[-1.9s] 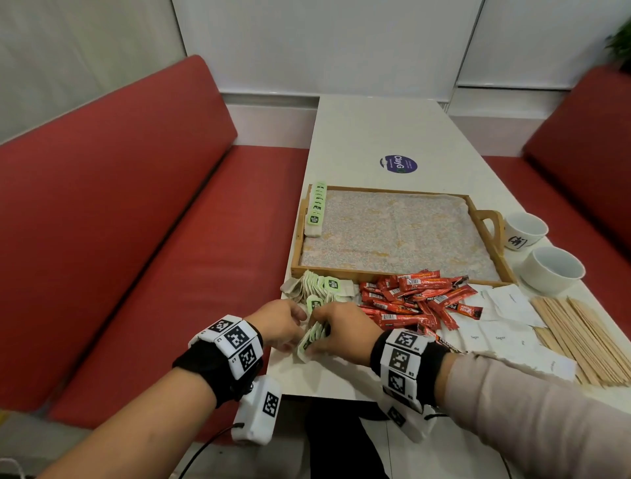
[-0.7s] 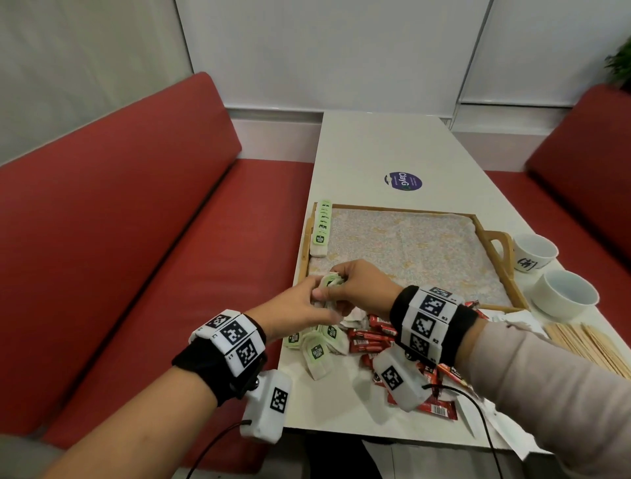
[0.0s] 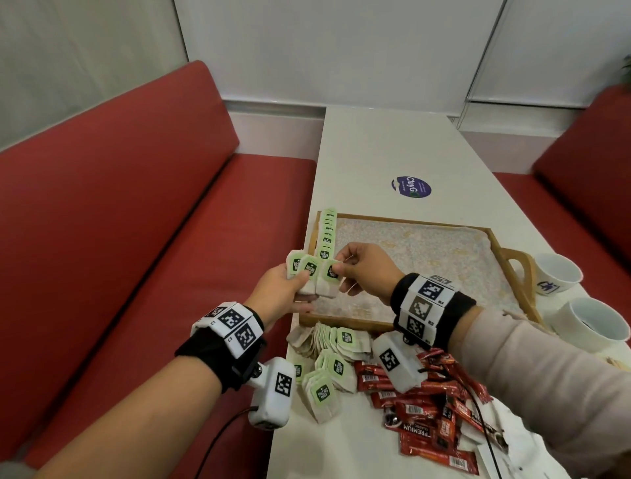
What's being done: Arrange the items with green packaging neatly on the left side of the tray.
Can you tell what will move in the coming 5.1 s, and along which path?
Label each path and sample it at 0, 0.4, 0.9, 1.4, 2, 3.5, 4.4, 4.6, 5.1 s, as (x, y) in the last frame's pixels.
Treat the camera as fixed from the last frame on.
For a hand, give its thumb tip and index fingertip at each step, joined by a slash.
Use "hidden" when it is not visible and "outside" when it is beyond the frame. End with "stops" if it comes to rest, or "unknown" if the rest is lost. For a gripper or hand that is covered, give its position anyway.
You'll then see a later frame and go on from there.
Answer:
green tea bag: (330, 278) (325, 270) (322, 264) (323, 259) stops
green tea bag: (310, 274) (305, 248) (304, 248) (307, 250) (324, 252) (322, 267) stops
green tea bag: (295, 263) (291, 242) (288, 240) (287, 242) (285, 253) (305, 260) (323, 284) stops
left hand: (308, 271)/(316, 269) (302, 245)/(308, 243) (300, 246)/(308, 242) (306, 247)/(307, 244) (286, 247)/(293, 246) (306, 256)/(304, 254) (313, 277)/(318, 280) (315, 284)/(323, 283) (315, 287)/(320, 282)
right hand: (333, 266)/(337, 266) (327, 262)/(331, 261) (321, 260)/(329, 257) (322, 237)/(329, 246) (326, 242)/(329, 244) (306, 242)/(311, 251) (320, 278)/(327, 275) (319, 279)/(326, 273) (319, 279)/(331, 269)

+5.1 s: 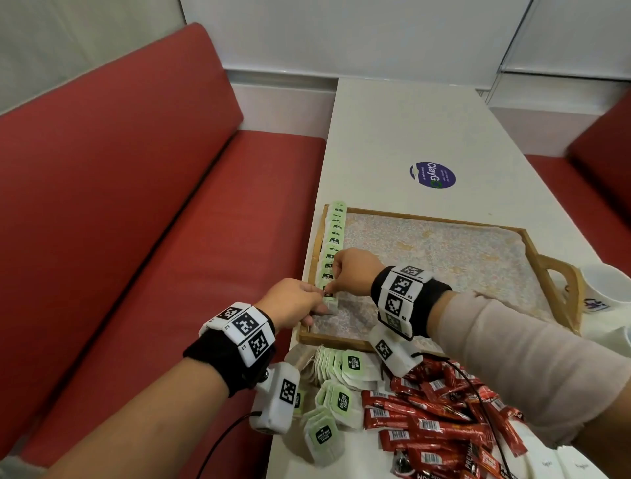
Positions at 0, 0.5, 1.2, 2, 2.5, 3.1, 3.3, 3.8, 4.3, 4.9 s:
green tea bag: hidden hidden (320, 450) (348, 430) (338, 330) (345, 294) (329, 310) (325, 305) (325, 313) (325, 313)
green tea bag: hidden hidden hidden hidden (318, 313) (292, 280) (290, 284) (290, 287) (298, 288) (323, 299)
left hand: (319, 300)/(325, 292) (302, 312)/(308, 308) (301, 400)/(299, 397) (327, 361)/(333, 357) (334, 333)/(339, 310) (295, 275)/(304, 272) (292, 278)/(301, 277) (292, 282)/(301, 279) (304, 286)/(304, 283) (286, 275)/(295, 280)
right hand: (324, 288)/(338, 278) (321, 297)/(335, 290) (317, 438)/(299, 392) (348, 404)/(352, 397) (336, 322)/(347, 302) (346, 283)/(351, 281) (328, 302)/(331, 297) (323, 299)/(335, 292) (317, 294)/(323, 278) (325, 289)/(328, 288)

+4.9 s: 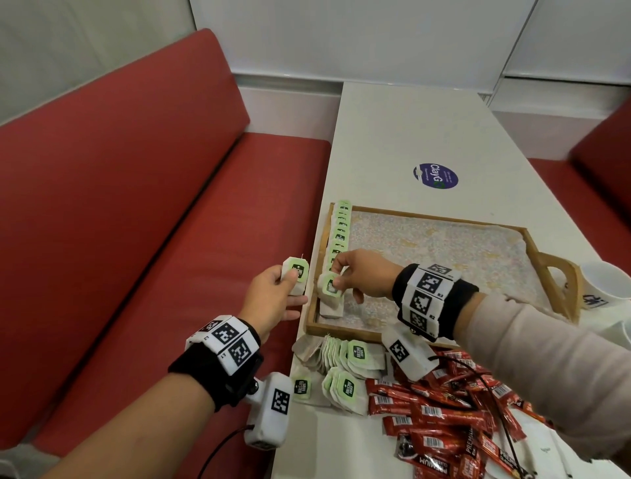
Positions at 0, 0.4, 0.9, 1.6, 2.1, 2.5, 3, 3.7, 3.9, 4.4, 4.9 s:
green tea bag: (329, 290) (333, 306) (336, 309) hidden hidden hidden hidden hidden hidden hidden hidden
green tea bag: (295, 276) (303, 280) (324, 297) (330, 302) stops
bunch of green tea bags: (346, 390) (346, 390) (346, 390) (346, 390) (346, 390) (346, 390) (346, 390) (346, 390) (346, 390) (346, 390) (334, 376)
left hand: (294, 267)/(303, 272) (301, 273)/(308, 279) (327, 292)/(326, 296) (331, 298)/(325, 306) (333, 305)/(317, 288) (336, 316)/(332, 302) (337, 311)/(336, 297) (300, 320)/(308, 312) (296, 344)/(304, 323) (314, 364)/(306, 328) (306, 368)/(309, 335)
right hand: (331, 282)/(335, 280) (334, 299)/(336, 294) (335, 294)/(340, 289) (338, 297)/(337, 290) (333, 293)/(334, 290) (339, 289)/(337, 291) (336, 279)/(341, 281) (335, 299)/(334, 300) (342, 314)/(342, 315) (359, 374)/(336, 356) (347, 390)/(321, 378)

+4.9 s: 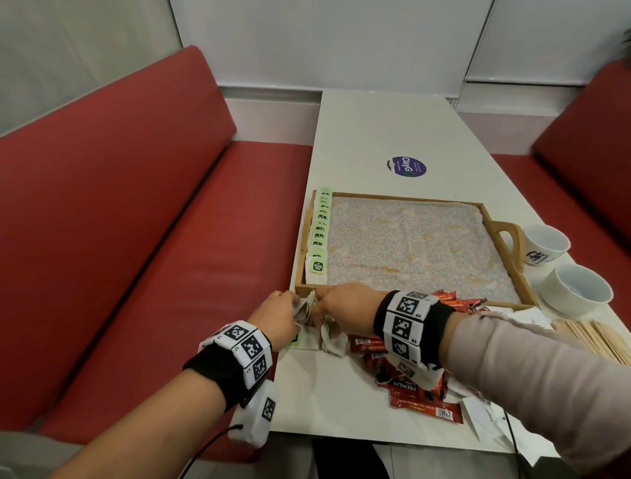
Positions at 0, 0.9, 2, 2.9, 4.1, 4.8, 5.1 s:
bunch of green tea bags: (320, 324) (319, 288) (299, 286) (327, 258) (318, 225) (316, 177) (314, 177)
green tea bag: hidden hidden hidden hidden (342, 234) (347, 192) (340, 197)
left hand: (297, 322)/(298, 297) (337, 302)/(323, 269) (306, 289)/(316, 284) (326, 255)/(337, 250) (336, 237)/(335, 220) (324, 182)/(325, 177) (323, 178)/(321, 174)
right hand: (331, 332)/(309, 325) (319, 291)/(319, 283) (345, 307)/(331, 294) (338, 257)/(341, 244) (343, 219)/(346, 224) (352, 186)/(352, 186) (342, 190)/(343, 189)

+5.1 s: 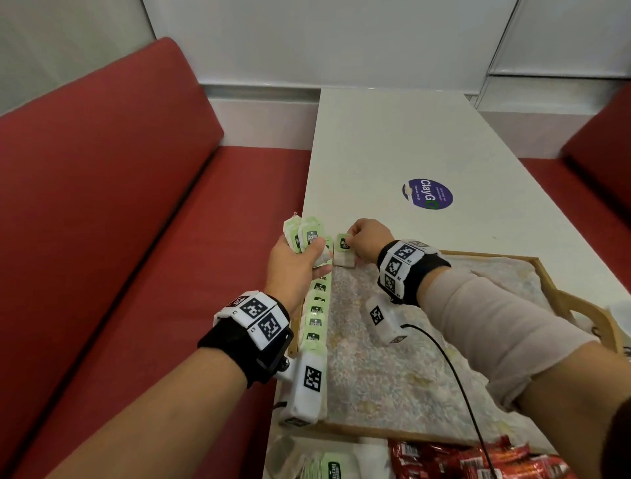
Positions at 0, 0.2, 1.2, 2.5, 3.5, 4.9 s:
green tea bag: hidden hidden (333, 247) (343, 258) (341, 256) hidden
green tea bag: hidden hidden hidden (325, 244) (328, 244) (344, 264)
left hand: (320, 238)/(317, 229) (322, 237)/(319, 227) (341, 248)/(328, 235) (317, 240)/(319, 234) (321, 240)/(320, 236) (313, 234)/(317, 233)
right hand: (347, 240)/(347, 240) (347, 239)/(347, 237) (332, 237)/(343, 246) (345, 248)/(349, 247) (341, 269)/(346, 263) (342, 257)/(357, 257)

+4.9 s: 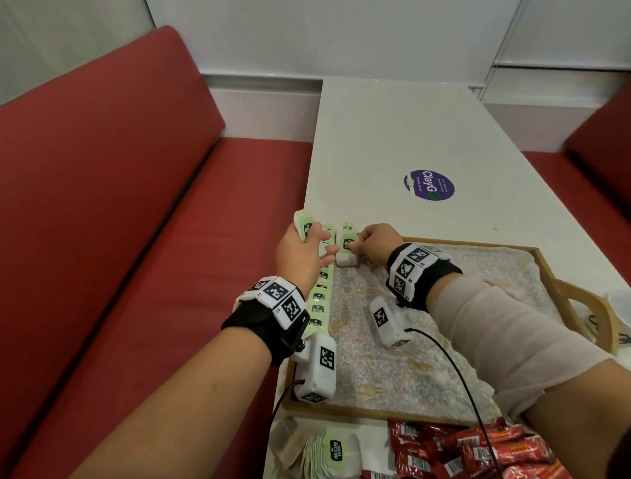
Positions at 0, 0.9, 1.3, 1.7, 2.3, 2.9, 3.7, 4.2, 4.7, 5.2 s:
bunch of green tea bags: (306, 225) (308, 226) (321, 227) (309, 224) (308, 224) (309, 224) (322, 228) (318, 227) stops
green tea bag: hidden hidden (337, 232) (358, 232) (352, 260) stops
green tea bag: hidden hidden hidden hidden hidden hidden (330, 232) (350, 238) (345, 268) (346, 267)
left hand: (316, 222)/(320, 221) (313, 234)/(317, 224) (332, 233)/(331, 226) (316, 222)/(320, 223) (315, 223)/(319, 223) (316, 223)/(319, 224) (332, 232)/(334, 229) (315, 224)/(324, 228) stops
right hand: (344, 246)/(359, 246) (346, 255)/(362, 252) (334, 220)/(334, 226) (355, 219)/(361, 226) (351, 252)/(356, 251) (350, 252)/(360, 249) (336, 223)/(336, 225) (360, 228)/(361, 234) (354, 260)/(355, 262) (346, 269)/(356, 259)

